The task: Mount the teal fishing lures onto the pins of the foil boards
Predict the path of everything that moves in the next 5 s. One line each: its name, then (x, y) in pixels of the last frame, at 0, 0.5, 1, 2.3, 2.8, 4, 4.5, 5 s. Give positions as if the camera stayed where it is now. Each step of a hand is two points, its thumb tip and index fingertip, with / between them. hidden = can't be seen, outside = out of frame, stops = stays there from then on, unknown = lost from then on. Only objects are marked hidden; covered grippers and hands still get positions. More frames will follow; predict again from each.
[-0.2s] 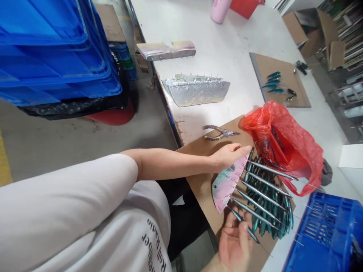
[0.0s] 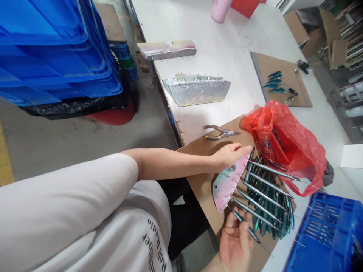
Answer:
pink and green pin board: (229, 182) (229, 182) (229, 183) (229, 183) (228, 183) (242, 196) outside outside
teal fishing lure: hidden hidden hidden (251, 227) (250, 224) (284, 254) outside hidden
left hand: (252, 147)/(245, 157) (252, 147)/(244, 157) (254, 148)/(244, 158) (252, 150)/(246, 158) (253, 150)/(245, 157) (273, 163)/(260, 167) outside/(274, 260) outside

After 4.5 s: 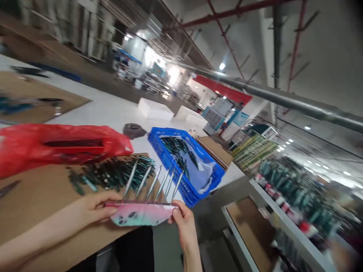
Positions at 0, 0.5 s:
pink and green pin board: (142, 214) (199, 247)
teal fishing lure: (178, 185) (228, 221)
left hand: (118, 209)/(123, 204) (183, 235)/(183, 232)
right hand: (175, 209)/(171, 203) (229, 254)/(220, 240)

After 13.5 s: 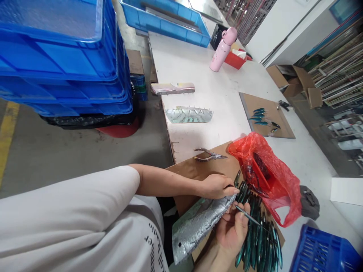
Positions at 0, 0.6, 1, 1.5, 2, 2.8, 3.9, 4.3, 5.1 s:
silver foil pin board: (200, 225) (200, 225) (200, 225) (200, 226) (200, 226) (200, 226) (199, 221) (199, 214) (202, 216)
teal fishing lure: (248, 215) (254, 223) (252, 218) (247, 213) (247, 214) (254, 223) (253, 213) (249, 194) (255, 204)
left hand: (238, 192)/(233, 190) (238, 192)/(233, 190) (238, 193)/(233, 191) (238, 194)/(233, 191) (238, 195)/(234, 191) (237, 193)/(233, 191) (235, 183)/(230, 186) (229, 168)/(224, 175) (233, 175)/(229, 177)
right hand: (240, 211)/(246, 205) (242, 215)/(250, 209) (241, 213)/(247, 206) (239, 211)/(244, 204) (239, 211)/(244, 205) (240, 213)/(244, 208) (250, 218)/(254, 210) (230, 201)/(234, 195) (236, 215)/(239, 211)

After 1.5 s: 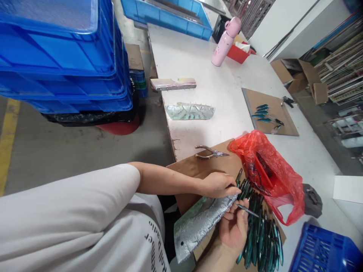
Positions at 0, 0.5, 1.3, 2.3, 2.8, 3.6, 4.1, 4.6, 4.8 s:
silver foil pin board: (201, 224) (201, 224) (201, 223) (200, 219) (201, 212) (203, 214) stops
teal fishing lure: (248, 212) (249, 212) (256, 222) (255, 212) (252, 193) (257, 203) stops
teal fishing lure: hidden hidden hidden hidden hidden (250, 218) (243, 212) (240, 208) (240, 208)
left hand: (240, 192)/(235, 189) (240, 193)/(235, 189) (239, 191)/(235, 189) (237, 181)/(232, 184) (231, 166)/(225, 173) (235, 173)/(231, 175) stops
right hand: (241, 209)/(246, 202) (241, 209)/(246, 203) (242, 212)/(246, 207) (252, 217)/(256, 208) (232, 199)/(236, 193) (238, 214)/(241, 209) (234, 207)/(238, 201) (233, 205)/(236, 199) (233, 205)/(236, 199)

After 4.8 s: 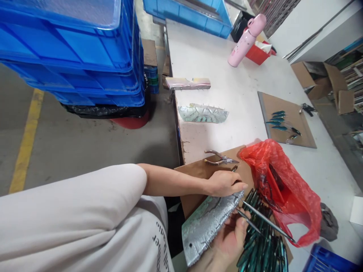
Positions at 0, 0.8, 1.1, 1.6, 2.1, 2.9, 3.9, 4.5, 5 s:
silver foil pin board: (209, 225) (209, 225) (209, 225) (209, 225) (209, 225) (209, 225) (209, 224) (205, 220) (205, 214)
teal fishing lure: (268, 221) (269, 222) (268, 222) (269, 222) (268, 222) (268, 222) (268, 221) (261, 205) (255, 197)
teal fishing lure: (248, 221) (250, 223) (259, 233) (254, 225) (253, 223) (253, 224) (261, 230) (251, 217) (247, 208)
left hand: (247, 187)/(241, 186) (247, 187)/(241, 186) (248, 188)/(241, 186) (248, 188)/(241, 186) (248, 188)/(241, 186) (248, 189)/(241, 187) (247, 188)/(241, 186) (241, 174)/(234, 182) (240, 171)/(234, 179)
right hand: (241, 218)/(245, 211) (241, 219)/(247, 212) (242, 222)/(251, 217) (242, 219)/(249, 215) (241, 218)/(247, 212) (241, 219)/(248, 214) (240, 218)/(249, 213) (247, 217)/(253, 209) unknown

